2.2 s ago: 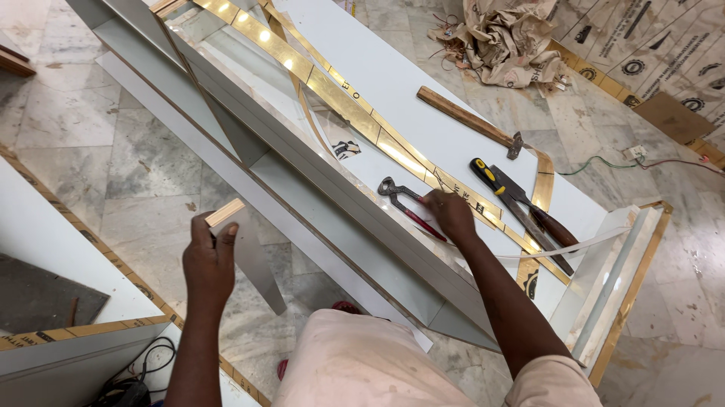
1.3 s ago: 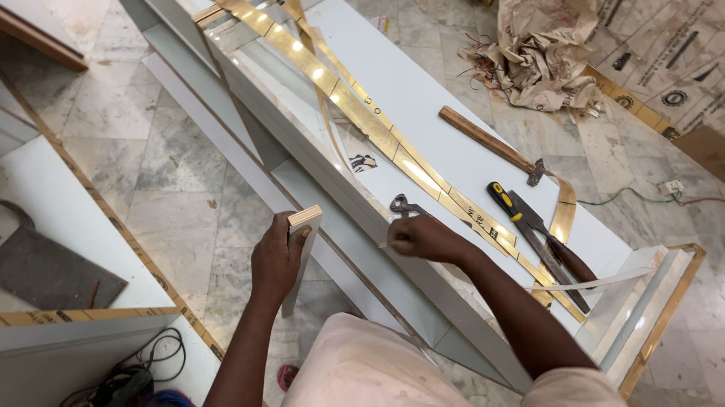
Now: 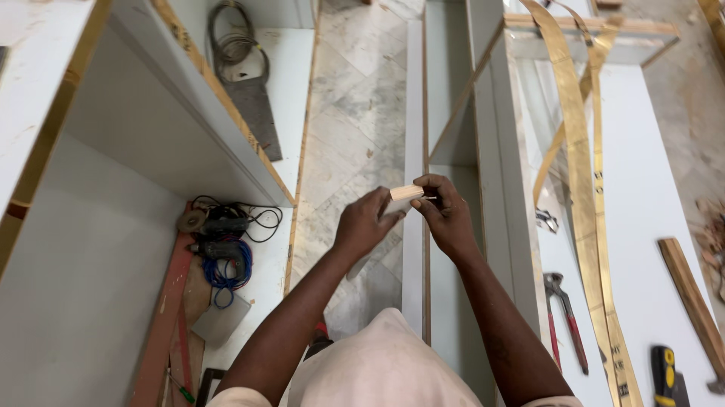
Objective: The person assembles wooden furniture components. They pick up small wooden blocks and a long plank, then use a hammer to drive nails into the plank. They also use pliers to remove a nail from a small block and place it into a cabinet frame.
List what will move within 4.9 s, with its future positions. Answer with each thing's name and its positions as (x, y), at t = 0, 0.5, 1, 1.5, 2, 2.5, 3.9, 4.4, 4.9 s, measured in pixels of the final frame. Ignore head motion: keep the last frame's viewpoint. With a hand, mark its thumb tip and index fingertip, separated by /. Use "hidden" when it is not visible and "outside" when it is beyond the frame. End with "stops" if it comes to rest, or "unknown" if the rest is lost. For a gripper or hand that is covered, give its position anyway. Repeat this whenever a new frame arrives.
long white laminated plywood plank: (391, 215) (378, 223) (371, 216) (364, 223) (349, 258) (281, 324) (253, 323) (281, 311) (389, 323)
left hand: (402, 216)/(389, 201) (391, 222)/(377, 184) (378, 203)/(360, 182) (367, 212)/(345, 198) (348, 249)/(330, 231) (289, 320)/(264, 314) (250, 343)/(230, 336) (285, 317)/(267, 310) (390, 325)/(379, 307)
right hand: (414, 199)/(418, 182) (403, 186)/(396, 180) (391, 197)/(397, 176) (371, 203)/(380, 192) (361, 241)/(367, 230) (289, 310)/(288, 292) (264, 323)/(266, 305) (299, 307)/(301, 286) (404, 324)/(412, 304)

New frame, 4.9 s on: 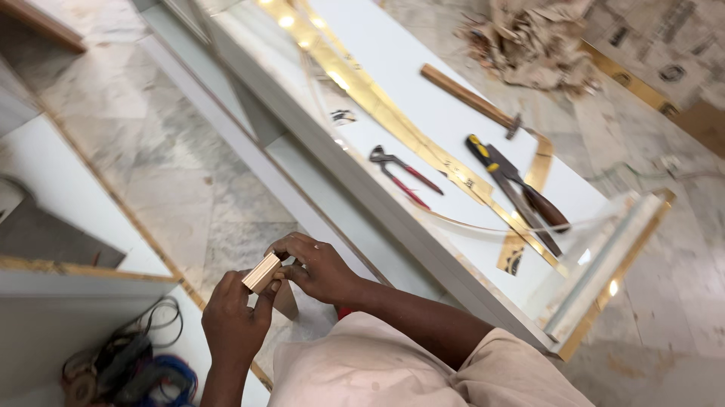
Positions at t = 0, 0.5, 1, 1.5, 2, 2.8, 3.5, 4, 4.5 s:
long white laminated plywood plank: (272, 283) (337, 252) (335, 296) (371, 386) outside outside outside outside outside
left hand: (275, 283)/(257, 279) (337, 252)/(322, 240) (336, 312)/(332, 262) (358, 391)/(373, 368) outside outside outside outside outside
right hand: (284, 272)/(273, 252) (347, 246)/(353, 230) (319, 325)/(344, 302) (371, 398)/(390, 372) outside outside outside outside outside

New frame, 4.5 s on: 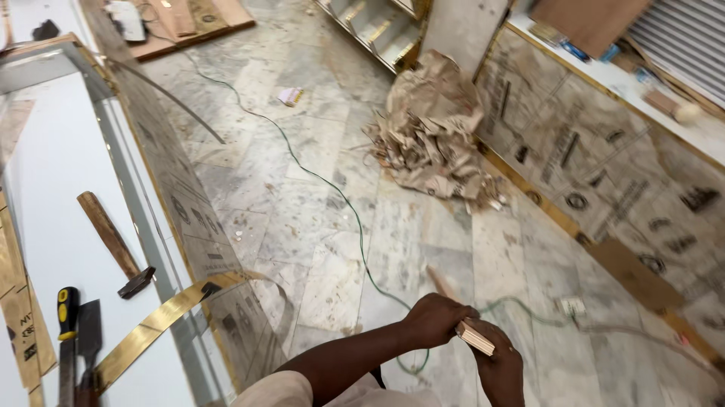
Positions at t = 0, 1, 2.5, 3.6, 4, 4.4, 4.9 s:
long white laminated plywood plank: (467, 326) (527, 123) (578, 59) (700, 91) outside (723, 143) outside
left hand: (458, 328)/(474, 317) (524, 126)/(517, 122) (578, 62)/(571, 60) (667, 107)/(667, 84) (636, 134)/(649, 112) (675, 130)/(680, 123) outside
right hand: (470, 339)/(474, 322) (524, 127)/(530, 123) (582, 57)/(592, 56) outside outside outside outside

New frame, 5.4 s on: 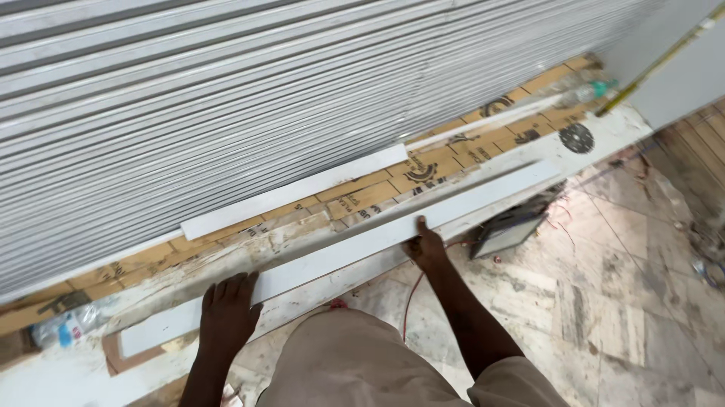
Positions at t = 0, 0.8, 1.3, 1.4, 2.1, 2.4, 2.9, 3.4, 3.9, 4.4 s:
long white laminated plywood plank: (340, 254) (369, 222) (371, 210) (372, 213) (354, 221) (348, 219) (344, 232) (354, 240) (345, 248) (339, 253)
small square plywood block: (122, 355) (122, 355) (122, 355) (122, 355) (122, 355) (122, 355) (122, 355) (142, 345) (133, 340) (128, 338)
cream-colored ball: (177, 318) (177, 318) (177, 318) (177, 318) (165, 302) (167, 310) (142, 308) (113, 301) stops
left hand: (263, 309)/(255, 273) (260, 272)/(252, 254) (257, 260)/(250, 245) (254, 265)/(249, 251) (187, 319)/(178, 300) (197, 320)/(179, 304) (165, 307)/(137, 306) (159, 351)/(127, 327) (153, 346)/(127, 339) (153, 351)/(134, 339)
right hand: (421, 215)/(410, 227) (413, 201)/(409, 205) (410, 205)/(412, 209) (406, 206)/(411, 211) (319, 243)/(300, 221) (315, 239)/(298, 215) (313, 253)/(292, 229) (316, 267)/(294, 245) (296, 275)/(278, 256) (295, 275)/(277, 263)

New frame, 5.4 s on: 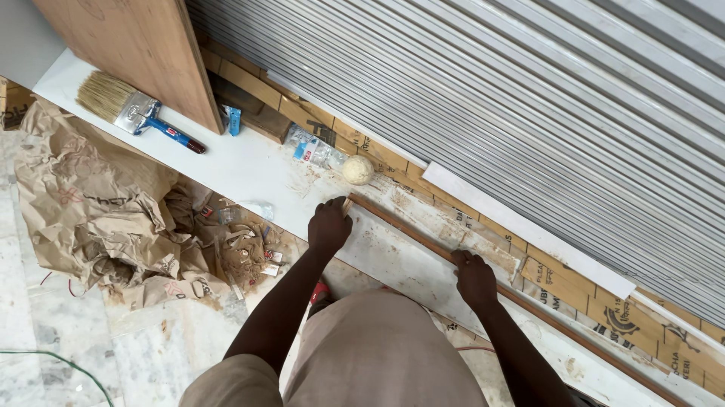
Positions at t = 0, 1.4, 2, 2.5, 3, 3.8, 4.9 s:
long white laminated plywood plank: (510, 295) (503, 294) (500, 293) (501, 293) (505, 293) (503, 290) (352, 324)
small square plywood block: (343, 209) (343, 206) (334, 199) (333, 196) (333, 198) (325, 205) (325, 205)
left hand: (347, 218)/(342, 198) (344, 215)/(342, 197) (334, 206)/(334, 188) (336, 205)/(332, 189) (344, 209)/(321, 172) (328, 235)/(315, 203) (132, 386)/(181, 317)
right hand: (457, 273)/(456, 257) (458, 270)/(453, 255) (447, 266)/(444, 252) (449, 265)/(443, 252) (438, 264)/(445, 236) (431, 256)/(437, 237) (196, 396)/(165, 361)

